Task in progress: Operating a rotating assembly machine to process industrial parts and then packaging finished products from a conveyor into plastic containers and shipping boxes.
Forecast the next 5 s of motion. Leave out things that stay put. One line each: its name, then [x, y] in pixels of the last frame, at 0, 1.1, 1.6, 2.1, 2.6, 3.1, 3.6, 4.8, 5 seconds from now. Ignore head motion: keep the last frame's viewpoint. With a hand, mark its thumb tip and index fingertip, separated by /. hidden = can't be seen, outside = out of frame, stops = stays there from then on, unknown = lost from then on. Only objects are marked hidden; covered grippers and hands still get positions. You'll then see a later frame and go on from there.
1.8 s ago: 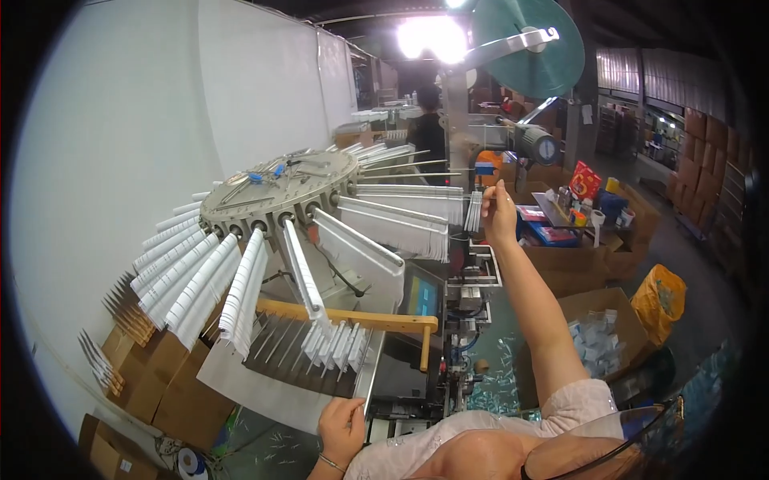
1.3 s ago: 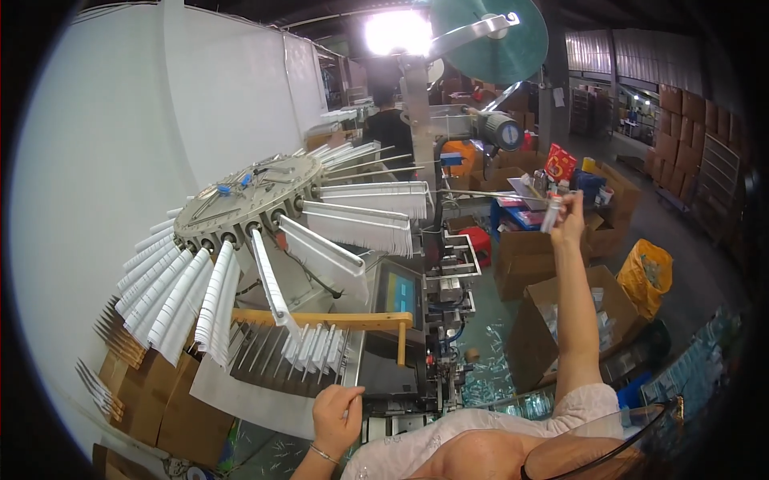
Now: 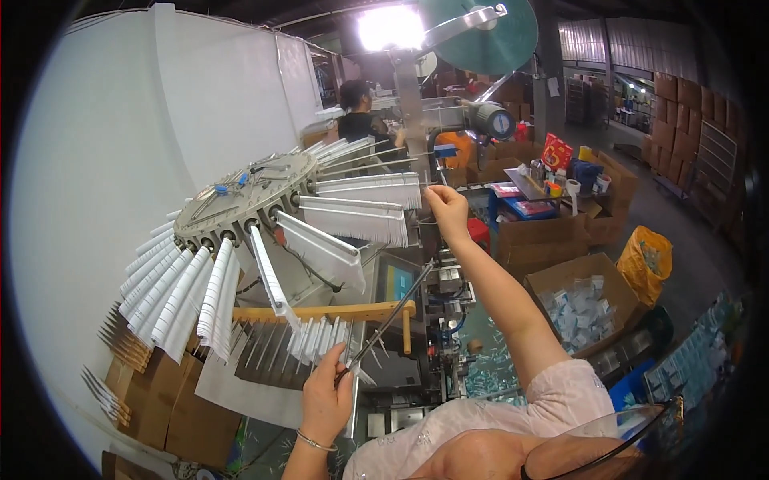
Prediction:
flat metal loading rod for white picks: [387, 322] [406, 388] [298, 437] [285, 411] [298, 433] [331, 422] [320, 411] [478, 360] [489, 305]
bunch of white floss picks: hidden hidden hidden [271, 409] [282, 427] [319, 413] [331, 399] [481, 357] [488, 303]
left hand: [351, 376]/[343, 348] [383, 409]/[404, 378] [309, 399]/[320, 389] [328, 325]/[339, 331] [344, 315]/[349, 321] [334, 367]/[346, 370] [348, 351]/[353, 331] [436, 401]/[444, 408] [489, 369]/[498, 372]
right hand: [428, 192]/[426, 192] [359, 453]/[356, 443] outside [291, 460]/[283, 448] outside [313, 464]/[308, 457] [327, 464]/[325, 455] [441, 431]/[449, 428] [485, 380]/[492, 373]

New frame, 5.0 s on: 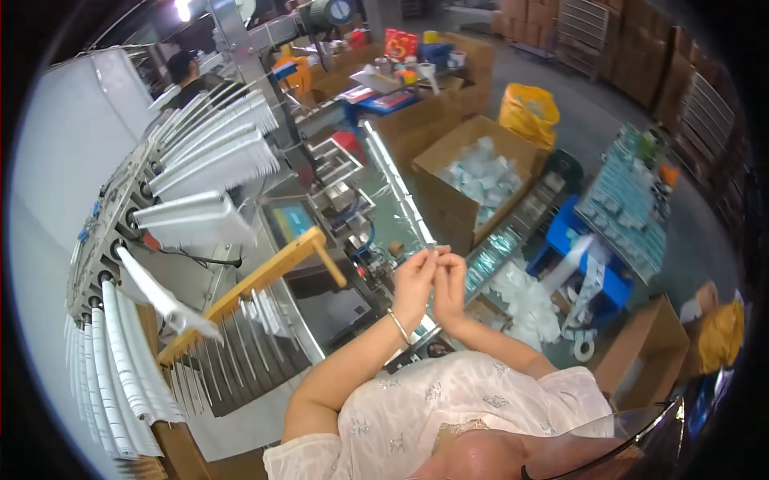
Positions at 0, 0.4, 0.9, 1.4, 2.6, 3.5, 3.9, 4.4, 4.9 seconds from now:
flat metal loading rod for white picks: [400, 192] [450, 174] [459, 159] [426, 129] [274, 79] [226, 109] [228, 109] [278, 85] [349, 171]
bunch of white floss picks: [398, 190] [460, 172] [470, 149] [441, 128] [286, 77] [220, 115] stops
left hand: [436, 255]/[446, 254] [372, 173]/[370, 154] [389, 169]/[389, 159] [351, 145]/[353, 137] [308, 117]/[292, 97] [368, 278]/[364, 266] [358, 289]/[358, 280] [370, 280]/[370, 272] [351, 227]/[343, 190]
right hand: [439, 268]/[441, 258] [527, 174]/[522, 174] [524, 135]/[517, 138] [489, 104]/[483, 103] [331, 45]/[323, 51] [279, 65]/[275, 81] [284, 65]/[279, 83] [325, 48]/[319, 60] [365, 107]/[369, 120]

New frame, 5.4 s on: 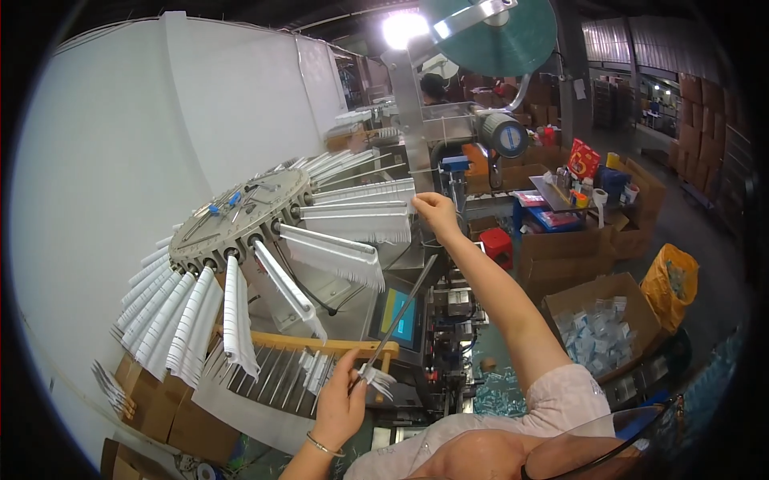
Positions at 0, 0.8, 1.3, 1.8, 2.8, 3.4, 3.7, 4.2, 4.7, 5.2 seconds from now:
flat metal loading rod for white picks: [398, 318] [390, 326] [392, 325] [415, 338] [290, 454] [263, 439] [282, 468] [313, 477] [275, 402] [279, 385]
wooden rack with metal spikes: [306, 344] [306, 344] [306, 344] [306, 344] [306, 344] [306, 344] [306, 344] [306, 344] [306, 344] [318, 327]
left hand: [360, 384]/[355, 353] [356, 388]/[351, 359] [357, 386]/[347, 355] [360, 385]/[363, 358] [325, 366]/[335, 367] [331, 359]/[337, 371] [325, 368]/[346, 369] [296, 433]/[309, 436] [246, 381]/[248, 376] [213, 341]/[215, 328]
right hand: [415, 198]/[415, 199] [415, 196]/[414, 199] [429, 242]/[428, 244] [462, 311]/[457, 313] outside [274, 478]/[266, 469] outside outside [311, 431]/[316, 430] [381, 362]/[412, 340]

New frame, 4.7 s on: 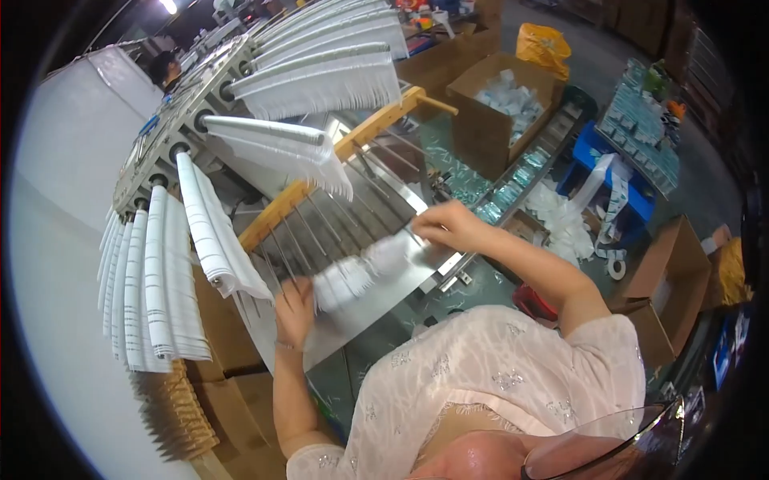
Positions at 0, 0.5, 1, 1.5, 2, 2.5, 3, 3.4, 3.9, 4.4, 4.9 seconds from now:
flat metal loading rod for white picks: [361, 259] [343, 244] stops
wooden rack with metal spikes: [315, 172] [338, 150] [269, 333] [201, 461] [197, 449] [197, 449] [197, 449] [197, 449] hidden hidden hidden
wooden spiked rack full of white picks: outside outside outside outside outside outside outside [197, 468] [191, 441] [296, 286] [311, 207]
left hand: [306, 292]/[304, 283] [233, 305]/[223, 286] [198, 379]/[199, 367] [279, 466]/[275, 460] outside outside outside outside [164, 465]/[158, 457] [206, 375]/[220, 370] [226, 332]/[239, 328]
right hand: [425, 233]/[424, 231] [411, 131]/[418, 102] [406, 242]/[396, 220] [232, 435]/[232, 429] [241, 455]/[250, 457] [237, 463]/[241, 463] [247, 453]/[243, 449] unknown

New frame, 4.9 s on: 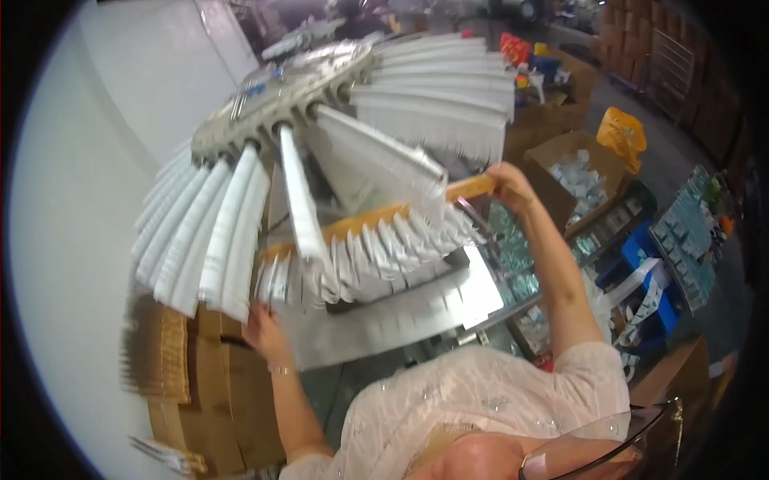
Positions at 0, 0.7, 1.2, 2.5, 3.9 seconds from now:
flat metal loading rod for white picks: [381, 274] [381, 274] [381, 274] [296, 343] [307, 372]
wooden spiked rack full of white picks: [375, 224] [342, 211] [363, 211] [374, 210] [374, 210]
left hand: [251, 306]/[264, 308] [259, 270]/[252, 261] [294, 313]/[293, 307] [263, 305]/[275, 306] [278, 297]/[299, 300]
right hand: [493, 165]/[494, 168] [495, 139]/[484, 143] [513, 147]/[502, 145] [370, 389]/[362, 380] [400, 460]/[403, 450]

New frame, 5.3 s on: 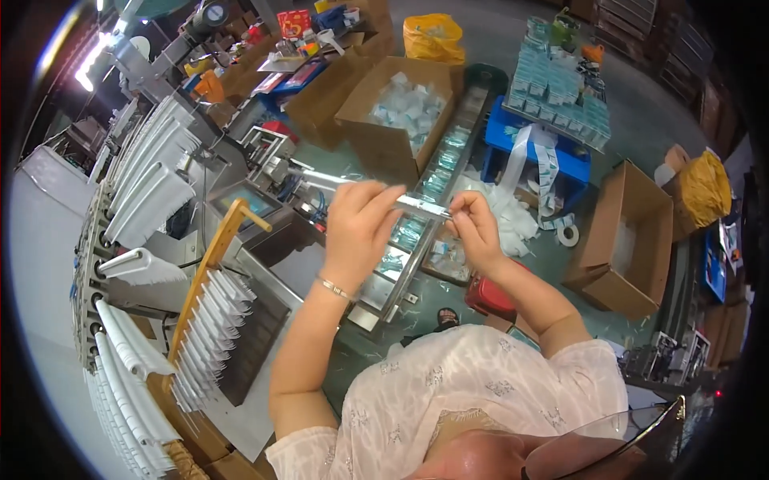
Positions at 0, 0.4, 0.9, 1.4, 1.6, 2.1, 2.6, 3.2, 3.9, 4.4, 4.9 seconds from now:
flat metal loading rod for white picks: [373, 192] [393, 186] [396, 132] [362, 87] [352, 96] [332, 102] [324, 236] [252, 357] [239, 345] hidden hidden
left hand: [396, 213]/[399, 194] [327, 175]/[325, 156] [318, 161]/[322, 155] [296, 128]/[300, 126] [298, 138]/[301, 138] [294, 147]/[296, 143] [335, 326]/[318, 319] [241, 396]/[237, 398] [348, 357]/[346, 354] [449, 306]/[448, 308] [504, 296]/[502, 296]
right hand: [458, 214]/[456, 207] [485, 192]/[482, 188] [464, 98]/[456, 99] [408, 51]/[404, 55] [392, 54]/[393, 58] [366, 53]/[365, 63] [328, 170]/[336, 172] [275, 304]/[270, 303] [471, 273]/[472, 267] [493, 222]/[497, 225] [470, 148]/[470, 143]

